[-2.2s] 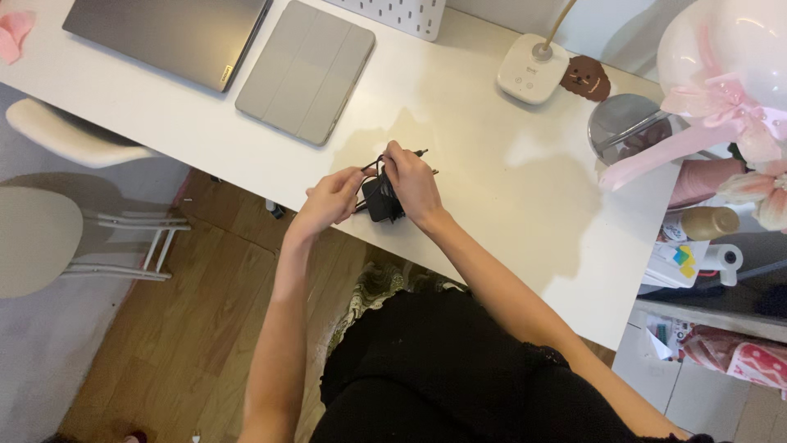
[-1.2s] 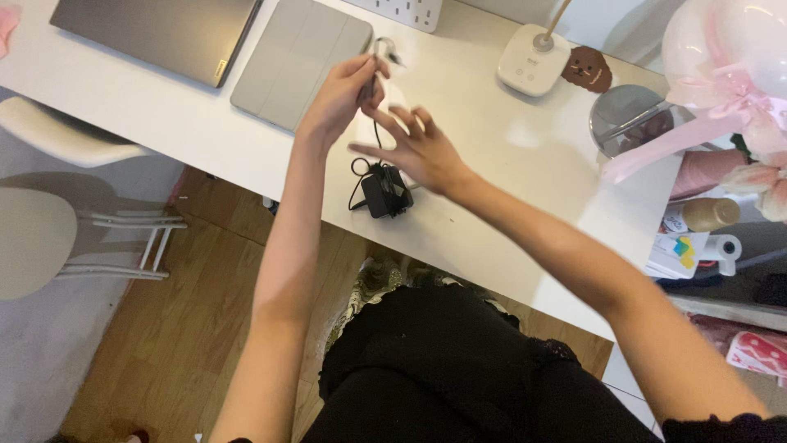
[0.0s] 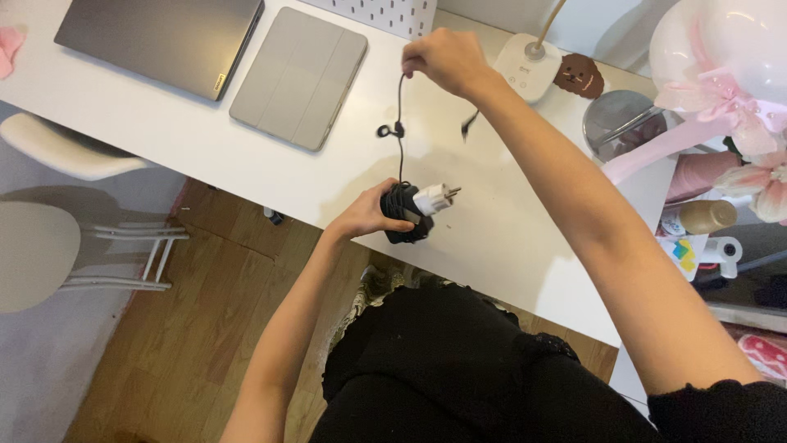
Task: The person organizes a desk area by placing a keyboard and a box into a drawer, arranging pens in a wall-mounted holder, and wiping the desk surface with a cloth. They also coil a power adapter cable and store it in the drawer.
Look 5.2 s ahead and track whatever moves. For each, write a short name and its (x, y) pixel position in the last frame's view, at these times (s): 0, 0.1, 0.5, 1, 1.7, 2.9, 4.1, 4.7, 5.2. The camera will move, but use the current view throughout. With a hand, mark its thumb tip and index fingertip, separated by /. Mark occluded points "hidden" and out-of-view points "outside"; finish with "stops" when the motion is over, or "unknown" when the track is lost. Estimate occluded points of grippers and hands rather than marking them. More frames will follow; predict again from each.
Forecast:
black power adapter with cable and white plug: (408, 212) (412, 208) (326, 115) (425, 208) (437, 174) (625, 432) (659, 357) (593, 307) (594, 325)
white plastic drawer: hidden hidden hidden hidden hidden hidden (581, 281) (558, 270) (550, 279)
left hand: (409, 228)/(405, 190) (410, 227)/(409, 181) (344, 142)/(309, 106) (428, 233)/(424, 186) (451, 193)/(423, 159) outside/(587, 405) (587, 340)/(578, 338) (539, 267)/(540, 261) (526, 290)/(534, 286)
right hand: (412, 67)/(413, 74) (422, 75)/(424, 82) (423, 186)/(420, 189) (456, 177)/(447, 171) (466, 201)/(462, 191) (662, 420)/(624, 399) (675, 358)/(655, 351) (605, 312)/(595, 305) (606, 330)/(598, 325)

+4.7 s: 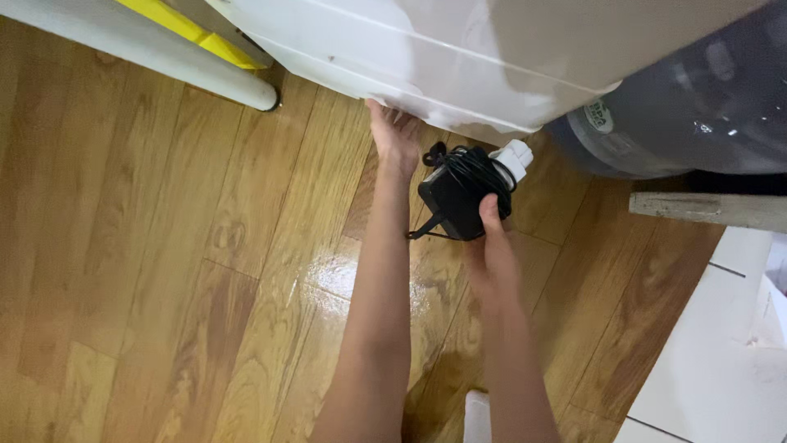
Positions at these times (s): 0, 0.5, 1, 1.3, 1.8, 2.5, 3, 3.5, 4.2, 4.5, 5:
black power adapter with cable and white plug: (469, 191) (464, 236) (452, 232) (462, 231) (471, 227) (482, 237) (450, 244) (459, 191) (448, 160) (439, 158) (431, 154)
white plastic drawer: (400, 105) (368, 122) (380, 131) (376, 139) stops
tan and white paper sheet: hidden (335, 102) (335, 102) (335, 102) (299, 101) (322, 265) (301, 278) (322, 280) (330, 275) (334, 271) (334, 270)
left hand: (365, 105)/(393, 104) (345, 168)/(379, 162) (356, 207)/(371, 203) (374, 191)/(365, 174) (352, 106)/(336, 67) (329, 314)/(344, 259) (282, 320)/(279, 306) (314, 321)/(307, 305) (320, 313)/(313, 294) (322, 311)/(316, 292) (327, 311)/(311, 297)
right hand: (491, 199)/(482, 190) (489, 250)/(486, 240) (480, 248)/(478, 236) (488, 244)/(486, 231) (500, 246)/(495, 231) (512, 245)/(505, 233) (476, 243)/(473, 229) (476, 192)/(478, 190) (448, 168)/(482, 181) (450, 165)/(509, 165) (459, 172)/(467, 120)

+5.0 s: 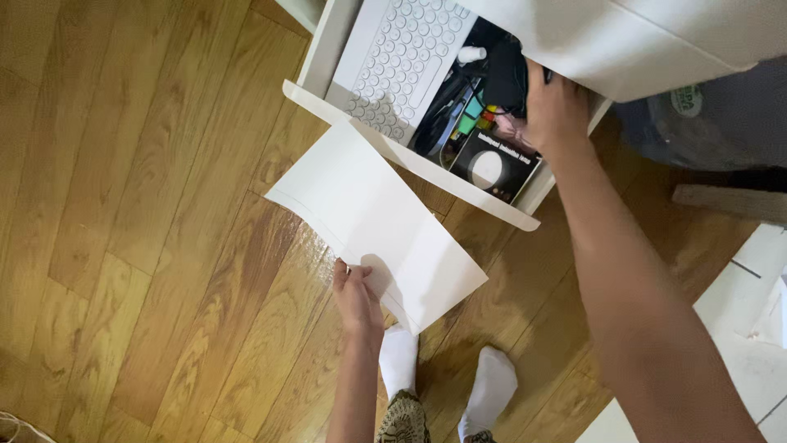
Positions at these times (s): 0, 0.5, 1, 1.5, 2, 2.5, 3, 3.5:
black power adapter with cable and white plug: (514, 76) (508, 56) (508, 56) hidden hidden hidden hidden hidden
white plastic drawer: (445, 101) (445, 101) (445, 101) (410, 78) (396, 74) (415, 85) hidden hidden
tan and white paper sheet: (378, 224) (395, 198) (516, 343) (518, 294) (462, 258) (520, 274) hidden hidden
left hand: (365, 270)/(346, 256) (367, 241)/(356, 209) (253, 145)/(300, 129) (251, 96)/(317, 81) (386, 83)/(331, 32) (410, 75)/(364, 50) unknown
right hand: (522, 116)/(537, 53) (447, 148)/(464, 115) (508, 259)/(499, 234) (530, 201)/(512, 185) (529, 173)/(537, 155) (567, 180)/(570, 158) unknown

